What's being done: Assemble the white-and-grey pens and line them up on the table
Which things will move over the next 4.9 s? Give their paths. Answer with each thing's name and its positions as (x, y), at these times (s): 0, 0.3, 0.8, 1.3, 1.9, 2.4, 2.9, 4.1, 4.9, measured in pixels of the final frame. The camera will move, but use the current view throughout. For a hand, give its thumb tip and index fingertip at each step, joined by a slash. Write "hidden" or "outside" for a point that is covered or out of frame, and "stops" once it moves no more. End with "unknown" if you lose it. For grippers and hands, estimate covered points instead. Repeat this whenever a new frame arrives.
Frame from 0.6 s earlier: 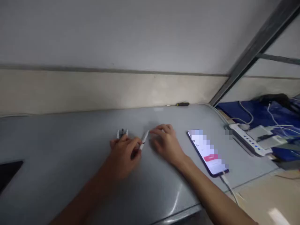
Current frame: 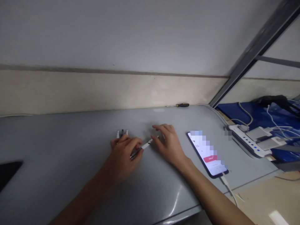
white-and-grey click pen: (144, 147) (141, 137) (142, 137) (141, 140) (142, 137) (142, 138) (141, 138) (135, 134) (142, 136)
left hand: (140, 148)/(141, 148) (136, 138)/(135, 139) (135, 139)/(139, 140) (132, 139)/(134, 147) (137, 139)/(137, 144) (137, 140)/(139, 142) (134, 139)/(136, 144) (131, 138)/(136, 135) (135, 140)/(139, 140)
right hand: (154, 136)/(151, 128) (156, 129)/(155, 139) (156, 129)/(156, 145) (153, 135)/(155, 146) (154, 136)/(152, 131) (154, 134)/(153, 136) (153, 136)/(152, 134) (164, 130)/(162, 127) (156, 136)/(151, 134)

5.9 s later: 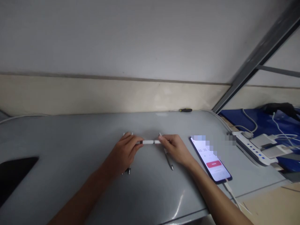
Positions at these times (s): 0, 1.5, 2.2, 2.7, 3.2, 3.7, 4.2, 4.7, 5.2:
white-and-grey click pen: (147, 142) (146, 141) (147, 142) (145, 140) (145, 141) (173, 142) (177, 142) stops
left hand: (141, 143)/(144, 144) (141, 144)/(145, 143) (142, 144)/(144, 144) (140, 142)/(143, 142) (138, 141)/(139, 148) (142, 147)/(144, 144) (140, 143)/(141, 147) stops
right hand: (158, 137)/(159, 149) (158, 139)/(159, 144) (159, 136)/(160, 143) (156, 142)/(157, 140) (156, 141)/(155, 146) (172, 124)/(169, 129) (174, 124)/(173, 120) stops

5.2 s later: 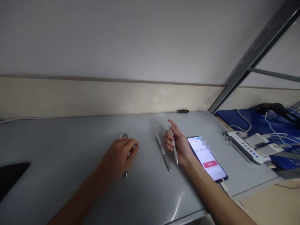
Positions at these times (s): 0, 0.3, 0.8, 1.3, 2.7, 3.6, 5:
white-and-grey click pen: (173, 144) (173, 144) (169, 145) (169, 152) (164, 151) (162, 154) (164, 161)
white-and-grey click pen: (129, 136) (129, 136) (129, 136) (129, 136) (129, 136) (131, 151) (134, 150)
right hand: (171, 125)/(169, 122) (171, 125)/(170, 123) (164, 131)/(162, 129) (163, 134)/(161, 135) (163, 138)/(160, 137) (156, 143)/(156, 138) (159, 140)/(157, 133)

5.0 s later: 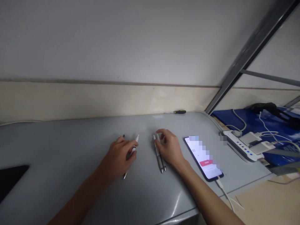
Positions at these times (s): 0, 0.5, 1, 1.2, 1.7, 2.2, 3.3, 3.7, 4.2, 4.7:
white-and-grey click pen: (133, 150) (141, 151) (141, 146) (141, 145) (138, 148) (138, 144) (139, 139) (140, 141) (140, 143) (134, 136)
left hand: (134, 150)/(138, 147) (140, 152)/(140, 151) (138, 146)/(139, 146) (137, 146)/(136, 147) (129, 146)/(131, 155) (133, 144)/(136, 145) (136, 139)/(134, 145) (137, 143)/(136, 145) (135, 143)/(135, 147) (131, 138)/(137, 136)
right hand: (158, 140)/(156, 134) (149, 143)/(148, 144) (149, 142)/(155, 155) (150, 140)/(152, 154) (148, 147)/(152, 157) (149, 144)/(146, 146) (144, 143)/(142, 141) (148, 142)/(146, 143) (149, 141)/(147, 143) (156, 132)/(153, 132)

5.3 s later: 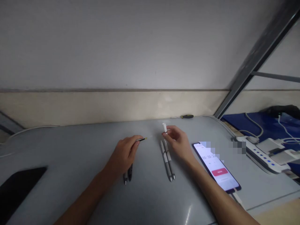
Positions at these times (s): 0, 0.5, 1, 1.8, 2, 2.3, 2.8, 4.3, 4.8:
white-and-grey click pen: (142, 139) (146, 142) (148, 147) (146, 145) (145, 144) (145, 143) (146, 143) (160, 144) (170, 146)
left hand: (139, 142)/(143, 140) (140, 145)/(146, 142) (143, 148)/(146, 150) (141, 147)/(144, 147) (141, 146)/(144, 146) (141, 145)/(144, 145) (142, 146)/(145, 145) (145, 152)/(145, 149) (134, 143)/(133, 144)
right hand: (164, 134)/(164, 130) (162, 141)/(156, 139) (156, 147)/(150, 145) (156, 143)/(158, 148) (157, 144)/(159, 147) (158, 141)/(160, 147) (156, 145)/(157, 145) (164, 132)/(162, 137) (169, 130)/(168, 126)

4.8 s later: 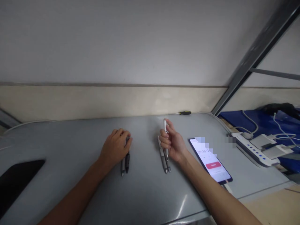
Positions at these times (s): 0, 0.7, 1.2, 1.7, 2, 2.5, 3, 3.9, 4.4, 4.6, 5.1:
white-and-grey click pen: (166, 141) (166, 141) (166, 141) (169, 139) (171, 145) (171, 150) (168, 152) (170, 157) stops
black-grip click pen: (127, 157) (127, 157) (127, 157) (127, 157) (127, 157) (130, 156) (130, 156) (141, 154) (149, 138) stops
left hand: (131, 138)/(130, 139) (132, 139)/(132, 138) (133, 140)/(134, 140) (132, 139)/(133, 140) (133, 138)/(134, 138) (135, 140)/(135, 141) (137, 144)/(137, 147) (143, 150)/(139, 153) (145, 148)/(144, 144) (143, 144)/(142, 143) (138, 139)/(141, 138)
right hand: (165, 125)/(165, 121) (164, 126)/(164, 120) (164, 126)/(164, 121) (165, 125)/(164, 122) (165, 131)/(166, 131) (168, 135)/(167, 136) (165, 134)/(165, 136) (149, 139)/(148, 137) (158, 128)/(160, 133) (158, 129)/(157, 132) (155, 131)/(157, 145)

